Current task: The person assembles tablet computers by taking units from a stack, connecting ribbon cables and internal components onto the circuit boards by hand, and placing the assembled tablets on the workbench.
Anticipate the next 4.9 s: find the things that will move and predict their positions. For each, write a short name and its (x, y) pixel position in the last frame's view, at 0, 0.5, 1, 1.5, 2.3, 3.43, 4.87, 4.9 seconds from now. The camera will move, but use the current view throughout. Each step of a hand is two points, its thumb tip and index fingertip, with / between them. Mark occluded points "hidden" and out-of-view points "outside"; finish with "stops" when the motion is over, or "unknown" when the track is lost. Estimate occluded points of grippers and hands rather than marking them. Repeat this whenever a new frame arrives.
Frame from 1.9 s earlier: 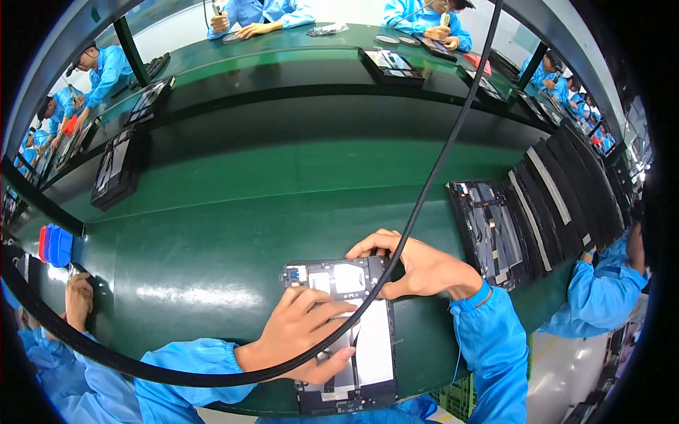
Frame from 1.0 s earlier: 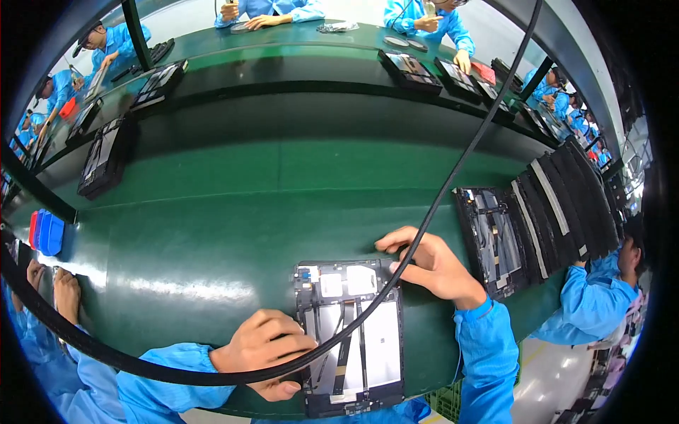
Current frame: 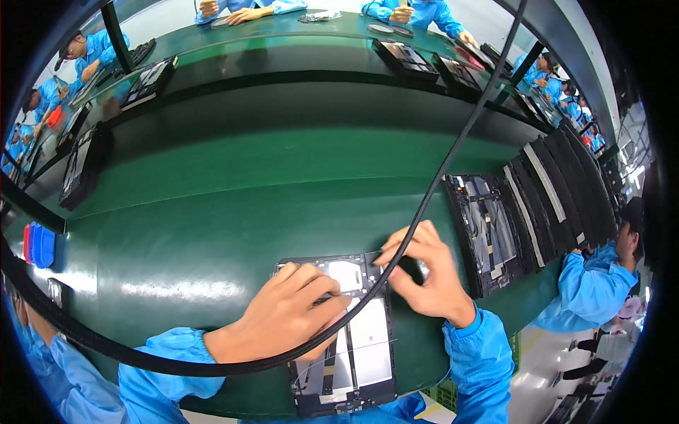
left hand: (330, 316)/(347, 301) (337, 325)/(355, 301) (340, 326)/(356, 301) (333, 327)/(359, 307) (343, 329)/(361, 303) (334, 329)/(358, 306) (324, 331)/(332, 325) (320, 332)/(330, 327)
right hand: (390, 272)/(381, 263) (357, 291)/(361, 282) (355, 288)/(358, 279) (360, 289)/(354, 281) (366, 283)/(366, 279) (348, 286)/(350, 279) (377, 300)/(347, 260) (377, 300)/(347, 261)

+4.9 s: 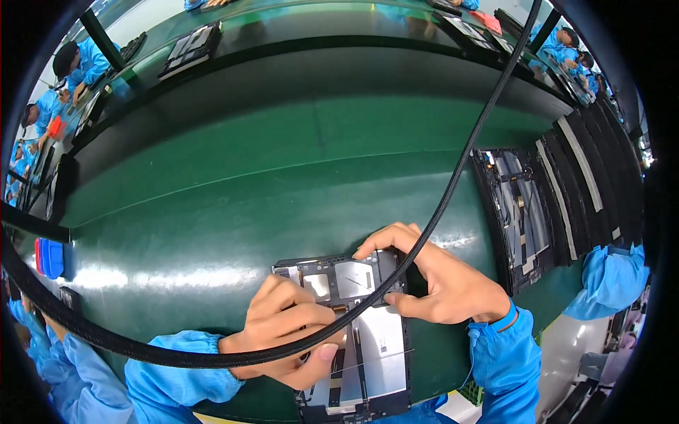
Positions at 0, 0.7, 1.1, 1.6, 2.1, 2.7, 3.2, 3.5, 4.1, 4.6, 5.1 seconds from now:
open tablet with ribbon cables: (346, 337) (322, 361) (315, 367) (308, 382) (302, 378) (299, 386) (302, 382) (302, 385) (297, 375) (268, 370) (279, 392)
left hand: (329, 341)/(341, 334) (297, 418)/(300, 388) (304, 414)/(298, 387) (300, 385)/(290, 365) (301, 386)/(291, 363) (302, 382)/(299, 361) (301, 367)/(290, 348) (301, 349)/(289, 329) (301, 359)/(283, 339) (293, 344)/(282, 317) (289, 337)/(291, 313)
right hand: (396, 300)/(361, 257) (367, 370)/(355, 360) (330, 367)/(325, 356) (328, 343)/(319, 330) (334, 342)/(320, 331) (325, 332)/(313, 329) (313, 320)/(305, 318) (310, 314)/(299, 307) (306, 313)/(294, 307) (312, 307)/(299, 296) (308, 305)/(298, 288)

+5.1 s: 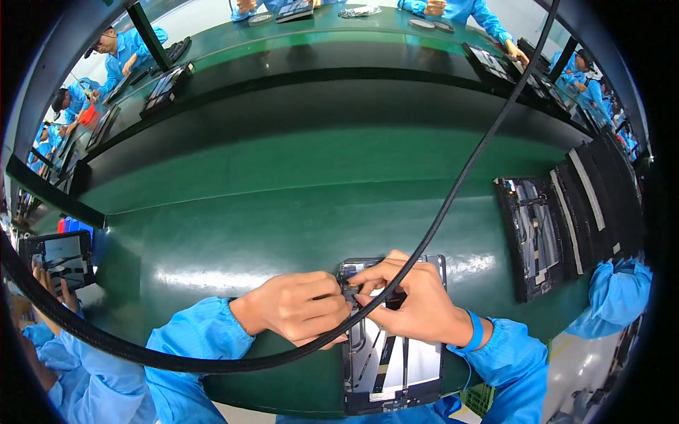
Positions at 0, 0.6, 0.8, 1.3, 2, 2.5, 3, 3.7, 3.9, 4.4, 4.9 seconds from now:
open tablet with ribbon cables: (394, 335) (402, 329) (406, 318) (328, 122) (293, 131) stops
open tablet with ribbon cables: (533, 237) (533, 237) (533, 237) (530, 232) (382, 352) (382, 350) (401, 346) (417, 340) (412, 341) stops
left hand: (342, 330)/(346, 308) (372, 409)/(400, 396) (372, 382)/(400, 368) (322, 173)/(336, 157) (345, 295)/(361, 267) (330, 312)/(370, 265) (348, 322)/(396, 270) (366, 319)/(412, 263) (361, 321)/(406, 264) (358, 322)/(409, 260) (357, 326)/(405, 263)
right hand: (363, 300)/(357, 284) outside outside (513, 288)/(528, 253) (340, 419)/(347, 395) (383, 295)/(385, 275) (402, 287)/(415, 281) (417, 285)/(425, 272) (414, 283)/(420, 269) (411, 290)/(419, 281) (412, 293)/(420, 284)

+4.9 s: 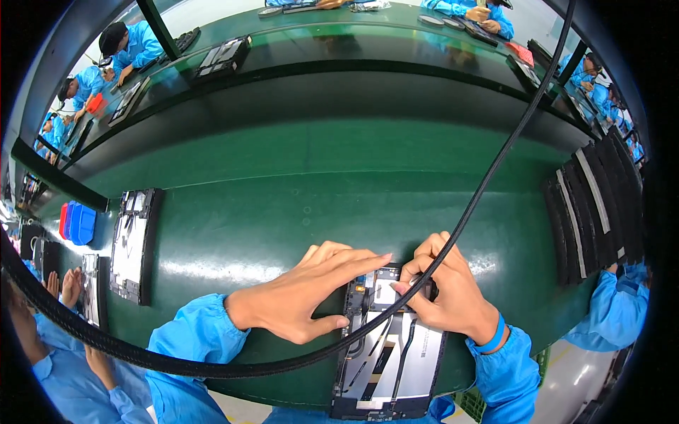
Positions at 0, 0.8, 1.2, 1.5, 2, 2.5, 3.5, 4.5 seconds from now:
left hand: (338, 321)/(389, 258) (333, 321)/(375, 267) (336, 323)/(344, 312) (338, 339)/(348, 320) (334, 335)/(344, 313) (371, 364)/(384, 342) (394, 363)/(409, 343) (384, 354)/(397, 340)
right hand: (398, 290)/(408, 281) (400, 319)/(407, 309) (405, 326)/(409, 319) (404, 335)/(407, 326) (422, 328)/(423, 322) (428, 316)/(436, 293) (428, 318)/(422, 290) (406, 291)/(399, 288)

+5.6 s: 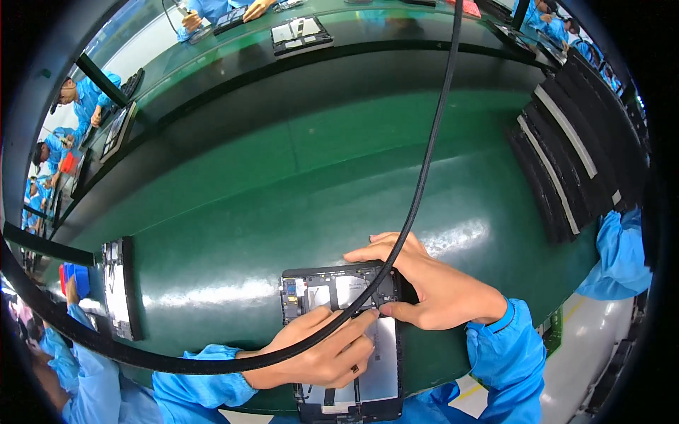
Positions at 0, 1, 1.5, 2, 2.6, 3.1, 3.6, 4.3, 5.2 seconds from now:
left hand: (359, 346)/(348, 343) (295, 400)/(296, 369) (305, 409)/(300, 379) (302, 404)/(306, 385) (303, 404)/(292, 385) (302, 396)/(297, 368) (304, 388)/(299, 362) (302, 384)/(293, 356) (295, 393)/(294, 356)
right hand: (392, 308)/(354, 261) (339, 363)/(315, 355) (332, 363)/(328, 355) (336, 365)/(336, 357) (332, 359)/(317, 350) (334, 355)/(314, 341) (330, 347)/(307, 336) (310, 340)/(298, 326) (308, 323)/(301, 313)

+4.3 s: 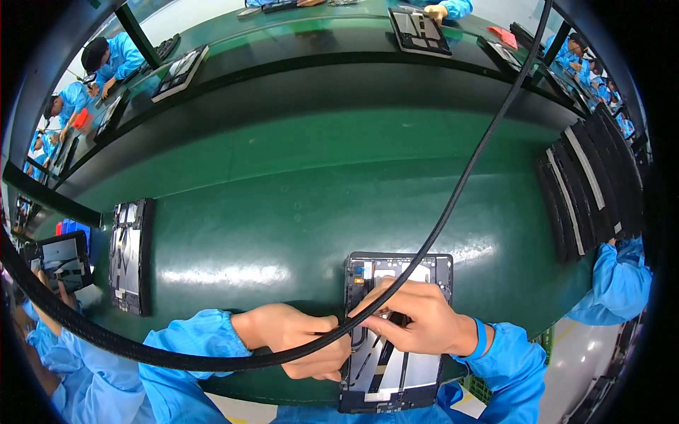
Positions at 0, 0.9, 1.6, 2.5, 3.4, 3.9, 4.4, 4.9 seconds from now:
open tablet with ribbon cables: (396, 332) (400, 322) (401, 324) (392, 330) (407, 344) (384, 271) (311, 96) (294, 98)
left hand: (342, 375)/(335, 345) (331, 384)/(336, 345) (340, 363)/(337, 333) (343, 333)/(342, 306) (334, 318)/(340, 300) (337, 338)/(374, 339) (298, 174)/(313, 162) (291, 177)/(304, 168)
right hand: (362, 327)/(355, 312) (362, 309)/(359, 298) (360, 313)/(352, 293) (365, 301)/(359, 279) (379, 289)/(373, 258) (594, 258)/(603, 252) (633, 232)/(644, 210) unknown

